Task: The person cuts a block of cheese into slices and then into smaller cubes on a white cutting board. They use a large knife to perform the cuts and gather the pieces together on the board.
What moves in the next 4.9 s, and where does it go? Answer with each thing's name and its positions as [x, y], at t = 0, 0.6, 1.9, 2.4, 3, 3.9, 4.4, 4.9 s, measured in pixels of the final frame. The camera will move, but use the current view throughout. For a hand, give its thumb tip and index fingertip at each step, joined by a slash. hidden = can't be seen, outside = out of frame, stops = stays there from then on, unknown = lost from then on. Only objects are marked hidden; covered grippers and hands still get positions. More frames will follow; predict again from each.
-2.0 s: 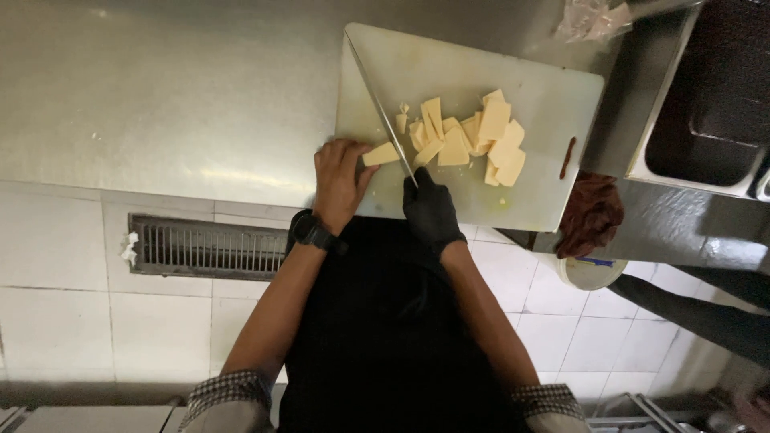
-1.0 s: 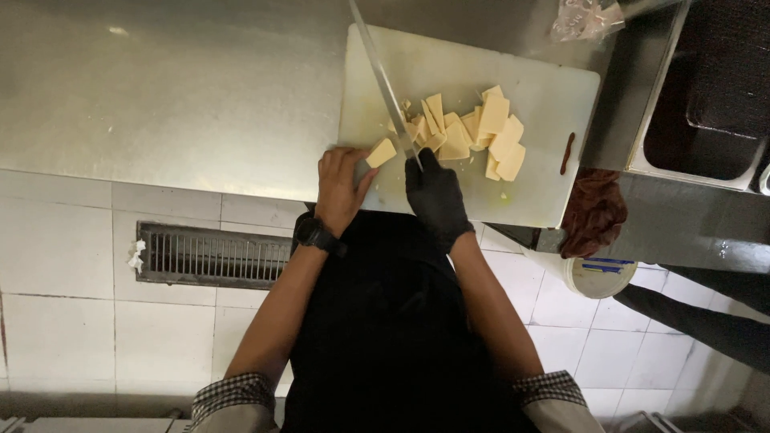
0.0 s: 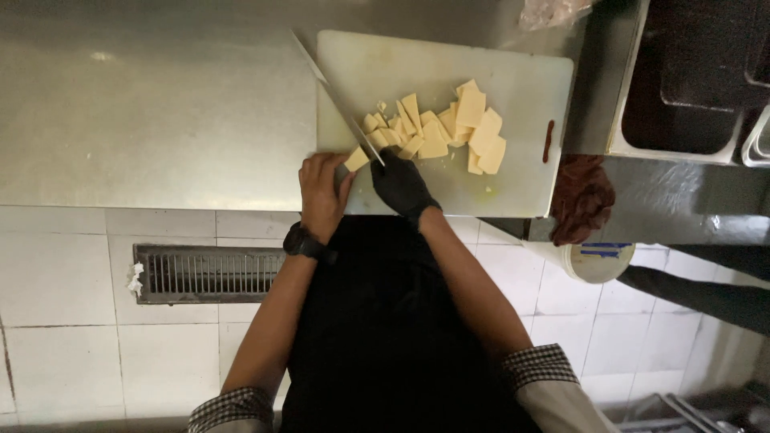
large kitchen knife: [348, 114] [343, 117] [346, 122] [333, 119] [341, 124] [349, 127] [528, 135] [538, 137]
left hand: [356, 169]/[350, 155] [355, 167]/[349, 155] [353, 167]/[343, 156] [349, 166]/[342, 157] [350, 166]/[344, 158] [362, 165]/[355, 154] [396, 150]/[398, 129] [510, 143]/[525, 93]
right hand: [380, 160]/[384, 157] [371, 160]/[377, 158] [373, 170]/[381, 168] [362, 163]/[370, 160] [368, 169]/[375, 164] [377, 184]/[380, 173] [511, 186]/[518, 183] [533, 199]/[533, 203]

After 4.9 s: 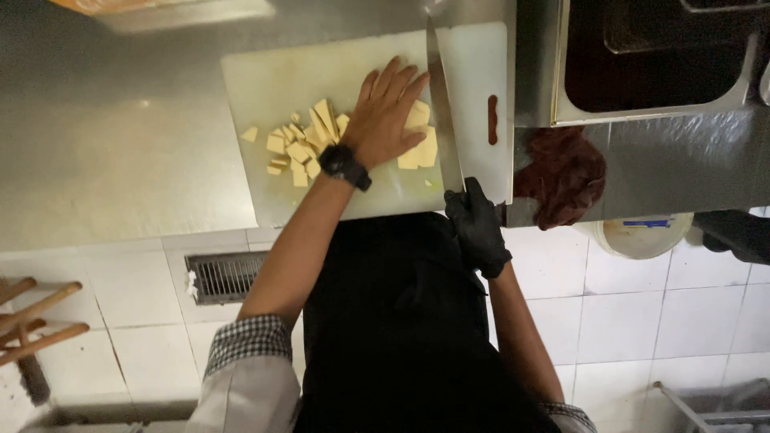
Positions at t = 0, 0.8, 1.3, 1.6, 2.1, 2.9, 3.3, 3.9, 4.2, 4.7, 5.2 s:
large kitchen knife: [446, 129] [432, 132] [439, 130] [419, 127] [412, 128] [401, 107] [388, 131] [430, 113] [414, 120] [435, 117] [417, 131]
pile of cut cheese: [361, 138] [396, 144] [399, 148] [395, 146] [393, 146] [377, 133] [371, 136] [392, 135] [369, 127] [394, 136] [392, 141]
left hand: [423, 139]/[422, 83] [402, 172]/[405, 121] [391, 173]/[396, 119] [391, 169]/[395, 123] [385, 162]/[388, 124] [372, 148]/[369, 118] [370, 135]/[361, 123] [390, 160]/[399, 145] [369, 141]/[370, 135] [391, 155]/[400, 137] [381, 165]/[376, 115]
right hand: [451, 196]/[456, 200] [427, 191]/[439, 191] [431, 197]/[446, 191] [421, 184]/[434, 179] [409, 184]/[424, 179] [406, 163]/[418, 158] [390, 190]/[398, 191] [425, 169]/[439, 169] [409, 179]/[422, 178] [430, 178]/[441, 178] [415, 190]/[428, 190]

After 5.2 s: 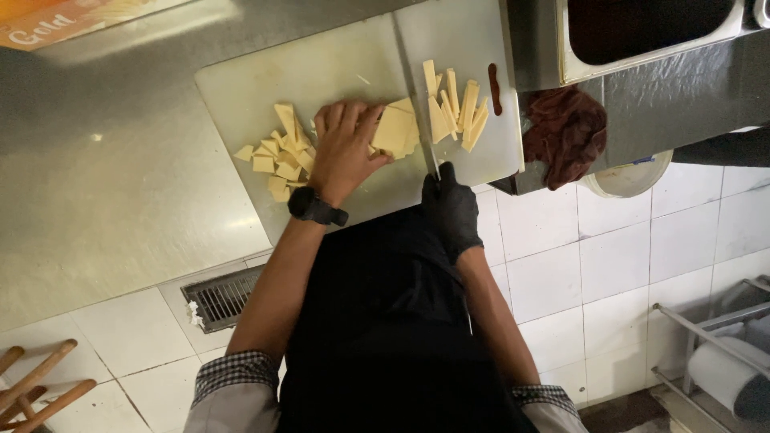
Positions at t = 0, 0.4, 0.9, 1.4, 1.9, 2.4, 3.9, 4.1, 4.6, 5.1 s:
large kitchen knife: [419, 114] [427, 116] [430, 122] [429, 123] [406, 119] [411, 101] [390, 110] [392, 110] [384, 110] [383, 123]
left hand: [392, 158]/[380, 108] [389, 158]/[377, 108] [388, 161]/[376, 134] [399, 163]/[376, 144] [402, 152]/[401, 137] [389, 156]/[393, 142] [387, 149]/[384, 141] stops
right hand: [429, 176]/[440, 173] [434, 185]/[447, 180] [430, 191]/[442, 187] [435, 196]/[448, 189] [418, 180]/[430, 170] [424, 166]/[433, 158] [406, 158]/[415, 151] [411, 160]/[421, 153] [405, 161]/[414, 156] [401, 169]/[413, 166]

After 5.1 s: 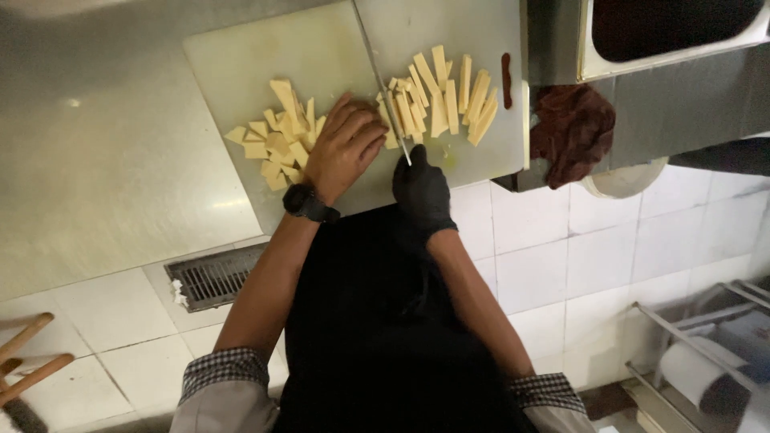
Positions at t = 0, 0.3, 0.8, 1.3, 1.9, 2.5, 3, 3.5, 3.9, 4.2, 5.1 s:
large kitchen knife: [385, 102] [392, 86] [382, 101] [403, 93] [391, 87] [388, 80] [391, 86] [370, 104] [386, 95] [392, 97] [372, 100]
pile of cut cheese: [390, 123] [388, 119] [355, 125] [374, 112] [368, 119] [355, 125] [353, 124] [351, 133] [350, 129] [363, 124] [363, 121]
left hand: [387, 128]/[385, 122] [380, 128]/[383, 123] [350, 162]/[341, 104] [387, 137]/[359, 94] [368, 147]/[358, 100] [346, 151]/[341, 119] [368, 137]/[336, 137] [347, 118]/[327, 119] [342, 131]/[321, 96] [360, 126]/[348, 103] [355, 123]/[346, 107]
right hand: [402, 154]/[414, 151] [412, 142]/[420, 138] [399, 171]/[411, 167] [413, 162]/[424, 160] [405, 143]/[417, 138] [396, 144]/[411, 137] [410, 147]/[421, 144] [386, 168]/[402, 156] [398, 162]/[409, 157] [402, 164]/[415, 157] [391, 159]/[404, 157]

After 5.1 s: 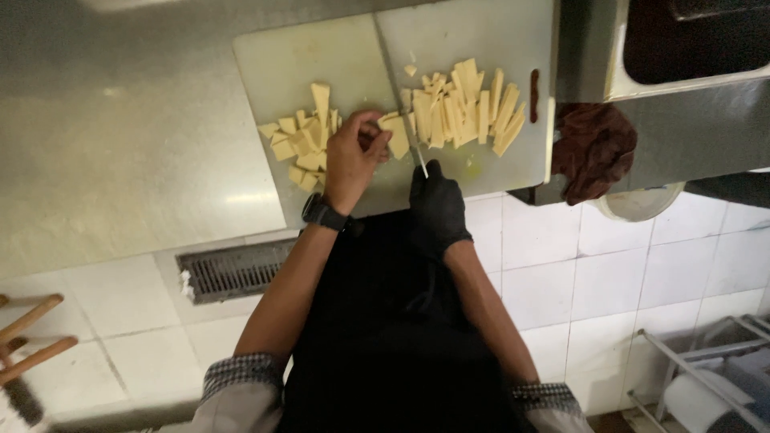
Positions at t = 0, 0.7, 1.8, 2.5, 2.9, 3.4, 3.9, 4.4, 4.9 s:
large kitchen knife: [404, 114] [391, 110] [388, 99] [398, 108] [388, 101] [394, 79] [382, 112] [402, 108] [369, 104]
pile of cut cheese: [396, 132] [394, 132] [393, 132] [399, 134] [386, 128] [389, 125] [398, 138] [387, 127] [375, 139]
left hand: [389, 133]/[381, 118] [386, 132]/[375, 125] [385, 128]/[376, 121] [391, 139]/[378, 123] [379, 131]/[372, 119] [379, 126]/[374, 110] [322, 135]/[317, 120] [382, 138]/[376, 122] [334, 148]/[304, 121]
right hand: [417, 170]/[429, 169] [412, 166]/[422, 169] [410, 152]/[416, 154] [428, 161]/[438, 154] [416, 158]/[428, 155] [413, 146]/[418, 161] [415, 173]/[430, 164] [428, 169]/[442, 162] [405, 151]/[417, 150]

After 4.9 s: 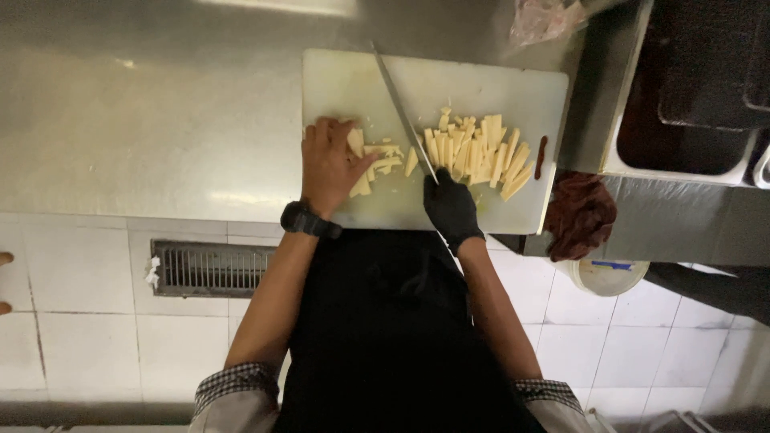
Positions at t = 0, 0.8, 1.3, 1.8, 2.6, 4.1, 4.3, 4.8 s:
large kitchen knife: [408, 126] [411, 131] [403, 133] [393, 142] [392, 133] [375, 131] [378, 126] [370, 140]
left hand: [378, 153]/[359, 124] [394, 171]/[404, 148] [397, 167]/[404, 157] [390, 174]/[393, 164] [389, 177]/[390, 178] [385, 181]/[388, 180] [383, 181]/[389, 177] [379, 184]/[383, 181]
right hand: [430, 174]/[438, 176] [429, 179]/[439, 177] [426, 186]/[437, 189] [419, 189]/[430, 188] [417, 183]/[431, 187] [399, 187]/[411, 188] [398, 175]/[410, 174] [393, 192]/[406, 192]

